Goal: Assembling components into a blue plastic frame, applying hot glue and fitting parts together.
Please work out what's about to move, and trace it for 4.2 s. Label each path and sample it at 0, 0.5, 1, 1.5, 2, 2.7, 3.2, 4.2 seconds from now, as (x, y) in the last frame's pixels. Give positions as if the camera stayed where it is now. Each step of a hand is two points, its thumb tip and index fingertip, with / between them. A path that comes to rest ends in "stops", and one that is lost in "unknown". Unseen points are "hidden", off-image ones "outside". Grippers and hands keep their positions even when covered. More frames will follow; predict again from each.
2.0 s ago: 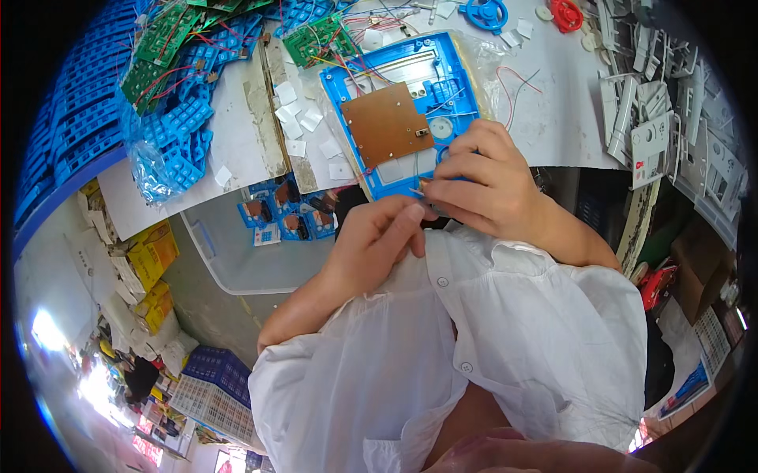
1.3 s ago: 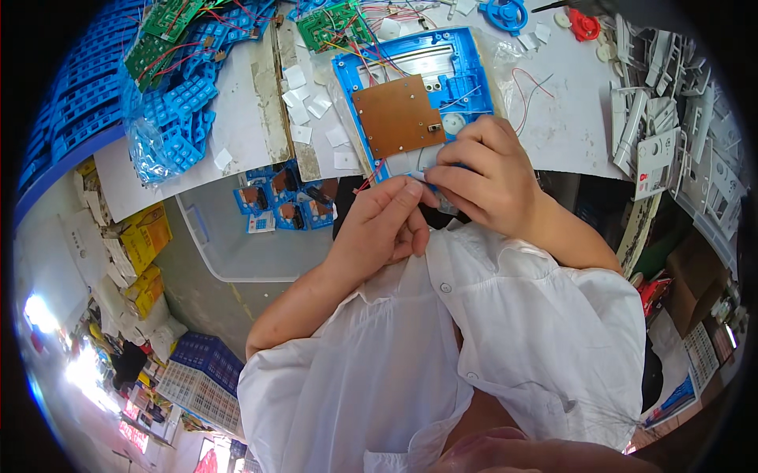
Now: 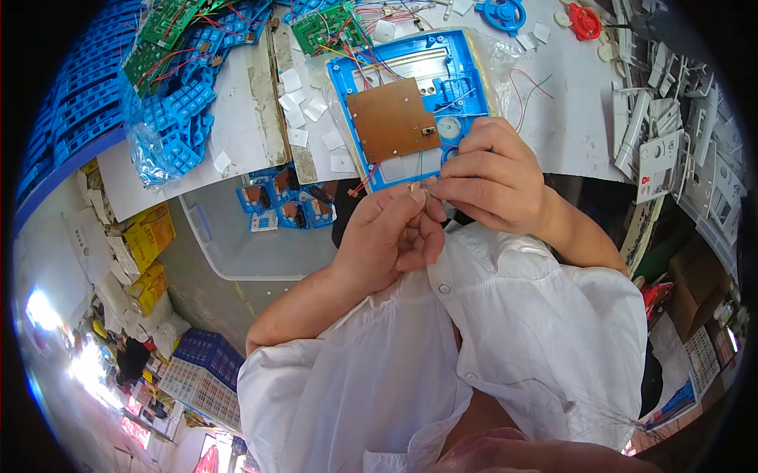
small square brown circuit board with wires: (416, 188) (422, 188) (422, 190) (417, 192) (420, 195) (426, 193) (446, 183) (440, 174)
left hand: (414, 188)/(438, 213) (407, 189)/(422, 202) (410, 190)/(424, 203) (415, 198)/(422, 207) (411, 205)/(424, 213) (419, 199)/(426, 202) (441, 191)/(440, 186) (433, 184)/(431, 183)
right hand: (445, 200)/(440, 184) (445, 198)/(442, 186) (445, 198)/(443, 186) (449, 205)/(437, 190) (450, 206)/(441, 189) (448, 204)/(440, 188) (462, 186)/(458, 177) (457, 178)/(451, 170)

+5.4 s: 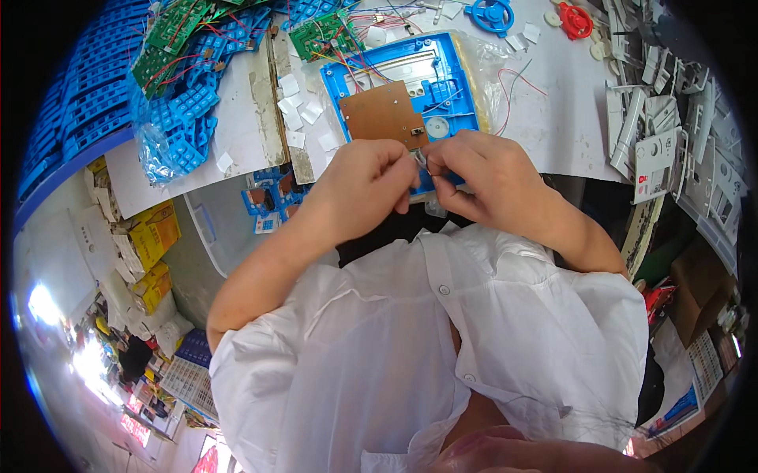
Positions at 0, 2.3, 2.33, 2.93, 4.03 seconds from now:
small square brown circuit board with wires: (420, 158) (391, 166) (391, 166) (401, 162) (382, 163)
left hand: (410, 162)/(407, 180) (386, 180)/(379, 191) (385, 179)/(378, 191) (384, 184)/(378, 186) (326, 170)/(327, 173)
right hand: (446, 177)/(438, 164) (424, 210)/(405, 168) (424, 210)/(406, 168) (427, 211)/(404, 167) (416, 202)/(390, 161)

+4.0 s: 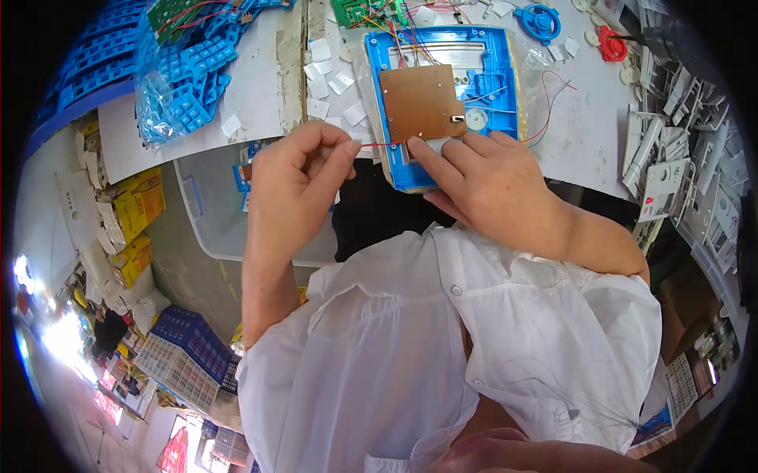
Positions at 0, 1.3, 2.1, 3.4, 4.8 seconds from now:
left hand: (350, 146)/(349, 150) (321, 145)/(326, 133) (399, 164)/(408, 139) (397, 188)/(402, 182) (454, 188)/(477, 176)
right hand: (438, 193)/(419, 146) (464, 194)/(430, 157) (458, 189)/(439, 157) (445, 189)/(419, 152) (503, 188)/(505, 178)

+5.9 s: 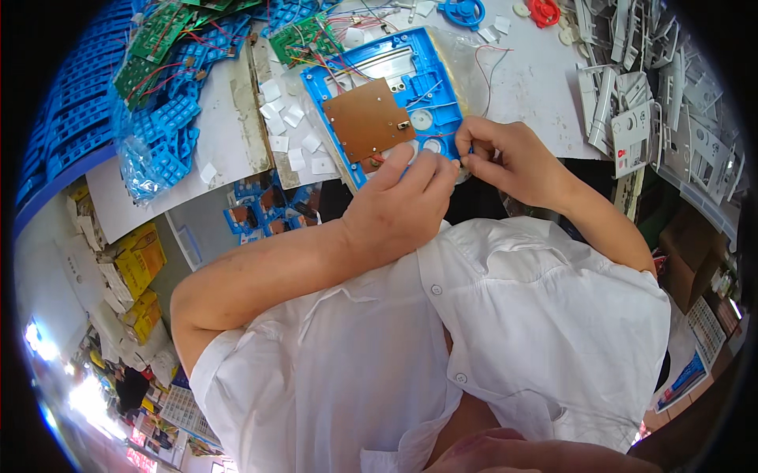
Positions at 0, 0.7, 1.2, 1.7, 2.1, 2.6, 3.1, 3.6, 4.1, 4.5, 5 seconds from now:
blue plastic frame with brown board: (383, 114) (393, 126) (387, 116) stops
small wired board with black switch: hidden hidden hidden hidden hidden hidden hidden hidden hidden (326, 63) (299, 81)
left hand: (425, 193)/(450, 167) (390, 151)/(379, 113) (394, 149)/(381, 91) (385, 167)/(385, 103) (389, 164)/(382, 94) (391, 161)/(384, 92) (389, 160)/(384, 94) (367, 127)/(348, 96) (331, 66)/(311, 68) (337, 70)/(323, 65) (330, 75)/(323, 77)
right hand: (470, 160)/(468, 152) (372, 67)/(382, 56) (391, 138)/(381, 130) (383, 52)/(377, 38) (417, 99)/(415, 91) (413, 97)/(407, 90) (415, 88)/(410, 78) (423, 113)/(409, 90) (424, 118)/(410, 94) (377, 66)/(362, 49) (380, 56)/(385, 43)

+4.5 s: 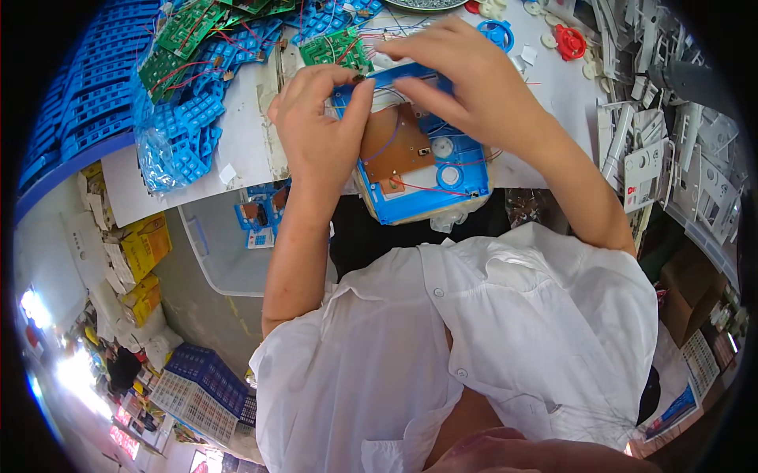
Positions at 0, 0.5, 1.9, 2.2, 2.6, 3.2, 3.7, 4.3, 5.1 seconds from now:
small wired board with black switch: (356, 78) (328, 94) hidden hidden hidden hidden hidden hidden hidden
left hand: (366, 86)/(353, 80) (360, 92)/(352, 92) (403, 95)/(400, 92) (405, 110)/(402, 108) (413, 125)/(416, 119) (411, 92)/(402, 86) (391, 97)/(386, 92) (402, 95)/(398, 86) (339, 78)/(322, 87)
right hand: (407, 89)/(394, 69) (410, 78)/(417, 66) (439, 82)/(433, 68) (489, 83)/(491, 65) (496, 98)/(500, 79) (446, 139)/(432, 121) (441, 138)/(425, 115) (441, 139)/(426, 109) (405, 142)/(386, 108)

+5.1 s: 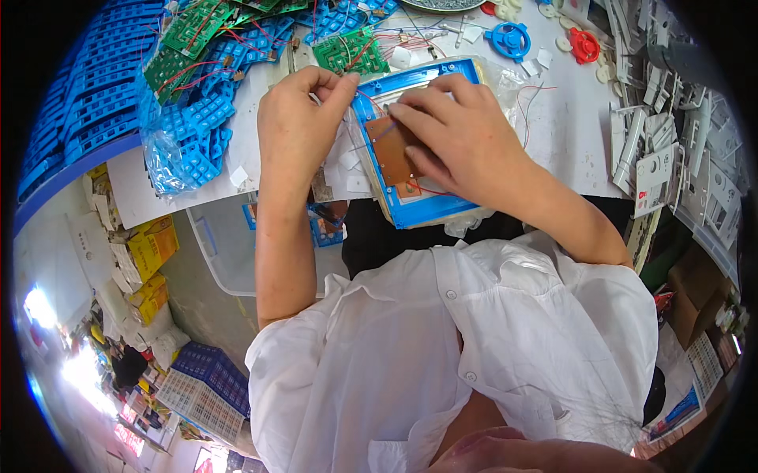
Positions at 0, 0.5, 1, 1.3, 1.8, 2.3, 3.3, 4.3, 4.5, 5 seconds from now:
small wired board with black switch: hidden (410, 92) (420, 101) (431, 110) hidden hidden (404, 112) (422, 115) (424, 112) hidden
long black plastic part: hidden hidden hidden hidden hidden hidden (457, 204) (437, 137) stops
left hand: (352, 80)/(334, 89) (409, 99)/(399, 90) (416, 111)/(408, 105) (421, 124)/(413, 119) (429, 139)/(432, 126) (424, 135)/(427, 124) (399, 117)/(395, 113) (403, 120)/(404, 111) (403, 123)/(406, 117) (408, 128)/(409, 122)
right hand: (421, 146)/(402, 113) (447, 108)/(438, 84) (450, 124)/(418, 86) (490, 92)/(455, 51) unknown

